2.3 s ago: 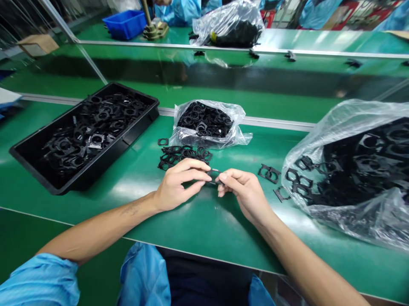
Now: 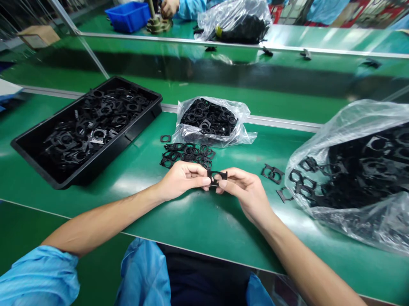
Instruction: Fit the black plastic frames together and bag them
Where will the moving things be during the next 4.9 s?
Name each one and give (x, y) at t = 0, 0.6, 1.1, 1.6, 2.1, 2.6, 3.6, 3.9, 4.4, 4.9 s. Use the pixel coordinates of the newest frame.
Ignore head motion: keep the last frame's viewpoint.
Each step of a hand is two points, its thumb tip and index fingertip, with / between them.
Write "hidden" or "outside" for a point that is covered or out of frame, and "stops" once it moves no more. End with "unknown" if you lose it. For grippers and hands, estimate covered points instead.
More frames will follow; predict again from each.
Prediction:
left hand: (214, 181)/(206, 183) (215, 184)/(211, 183) (217, 182)/(211, 184) (218, 181)/(207, 183) (214, 178)/(208, 175) (213, 174)/(206, 173) (215, 181)/(207, 182) (215, 180)/(208, 182) (215, 183)/(209, 184) (215, 179)/(204, 180)
right hand: (216, 180)/(219, 183) (217, 177)/(221, 190) (213, 177)/(225, 191) (218, 178)/(229, 192) (210, 180)/(215, 186) (211, 180)/(216, 182) (214, 178)/(217, 185) stops

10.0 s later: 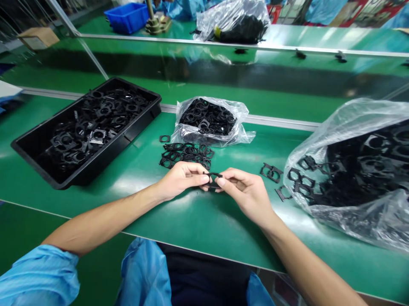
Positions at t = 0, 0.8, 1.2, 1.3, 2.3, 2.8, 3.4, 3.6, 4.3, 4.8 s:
black plastic frame assembly: (214, 181) (213, 182) (214, 181) (214, 179) (214, 179) (209, 167) (209, 168) (185, 130) hidden hidden
black plastic frame with round hole: (275, 174) (275, 174) (275, 174) (275, 174) (275, 174) (275, 174) (275, 174) (275, 174) (268, 169) (256, 168)
black plastic frame with round hole: (267, 170) (267, 170) (267, 170) (267, 170) (267, 170) (267, 170) (267, 170) (267, 170) (255, 170) (246, 171)
left hand: (213, 179)/(209, 180) (213, 176)/(209, 178) (214, 179)/(208, 178) (213, 179)/(208, 176) (213, 176)/(209, 176) (208, 167)/(204, 166) (198, 165)/(206, 167) (177, 135)/(177, 125) (188, 159)/(193, 155) (202, 158)/(207, 161)
right hand: (216, 181)/(218, 185) (213, 179)/(215, 186) (216, 177)/(218, 181) (217, 176)/(218, 180) (215, 177)/(212, 178) (218, 169)/(214, 173) (215, 174)/(213, 173) (213, 178)/(210, 178) (276, 171)/(266, 166) (258, 170)/(250, 162)

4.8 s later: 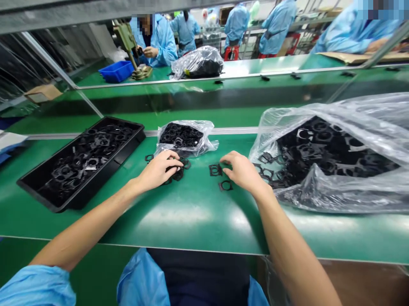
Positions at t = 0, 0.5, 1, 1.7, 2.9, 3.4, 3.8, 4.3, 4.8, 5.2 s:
small black plastic ring frame: (177, 171) (185, 178) (178, 171) (183, 173) (175, 169) (175, 164) (180, 172) (185, 175) stops
black plastic frame with round hole: (225, 167) (216, 174) (198, 184) (189, 177) (188, 171) (190, 171) (189, 171) (188, 174) stops
black plastic frame with round hole: (215, 170) (212, 168) (207, 165) stops
left hand: (176, 165)/(183, 167) (184, 177)/(186, 173) (178, 171)/(182, 168) (181, 174)/(183, 173) (174, 164)/(179, 170) (174, 166)/(174, 161) (180, 172)/(181, 171) stops
right hand: (225, 168)/(219, 163) (212, 177)/(212, 171) (192, 185)/(187, 181) (184, 178)/(189, 178) (188, 168)/(194, 173) (189, 167)/(196, 172) (188, 168)/(195, 172) (185, 171)/(194, 174) (186, 172)/(194, 176) (185, 174)/(191, 177)

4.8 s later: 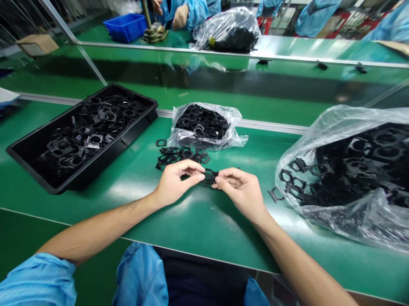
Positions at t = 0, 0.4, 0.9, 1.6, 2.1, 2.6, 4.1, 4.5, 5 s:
left hand: (205, 175)/(203, 173) (204, 174)/(203, 175) (203, 174)/(202, 175) (205, 178)/(205, 179) (205, 178)/(204, 179) (203, 177)/(202, 178) (201, 175)/(210, 174) (202, 182)/(209, 182) (204, 177)/(205, 174)
right hand: (212, 176)/(218, 180) (211, 177)/(214, 180) (213, 178)/(213, 179) (211, 179)/(211, 182) (212, 180)/(210, 183) (212, 180)/(210, 183) (216, 173)/(220, 182) (211, 176)/(216, 190) (213, 181)/(208, 180)

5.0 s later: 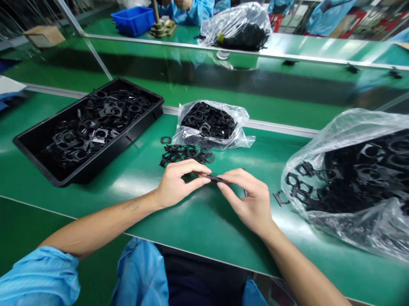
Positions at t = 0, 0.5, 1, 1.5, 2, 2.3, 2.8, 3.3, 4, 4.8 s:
left hand: (210, 177)/(211, 174) (212, 177)/(207, 174) (214, 176)/(208, 174) (214, 180)/(209, 182) (216, 185)/(209, 186) (215, 187)/(213, 185) (216, 185)/(209, 186) (213, 183)/(211, 181) (214, 181)/(212, 182) (216, 178)/(209, 176)
right hand: (219, 182)/(214, 181) (215, 181)/(218, 179) (216, 181)/(219, 178) (214, 180)/(218, 190) (218, 183)/(223, 192) (217, 185)/(223, 194) (217, 186)/(221, 192) (217, 184)/(219, 193) (216, 179)/(221, 192) (212, 185)/(212, 186)

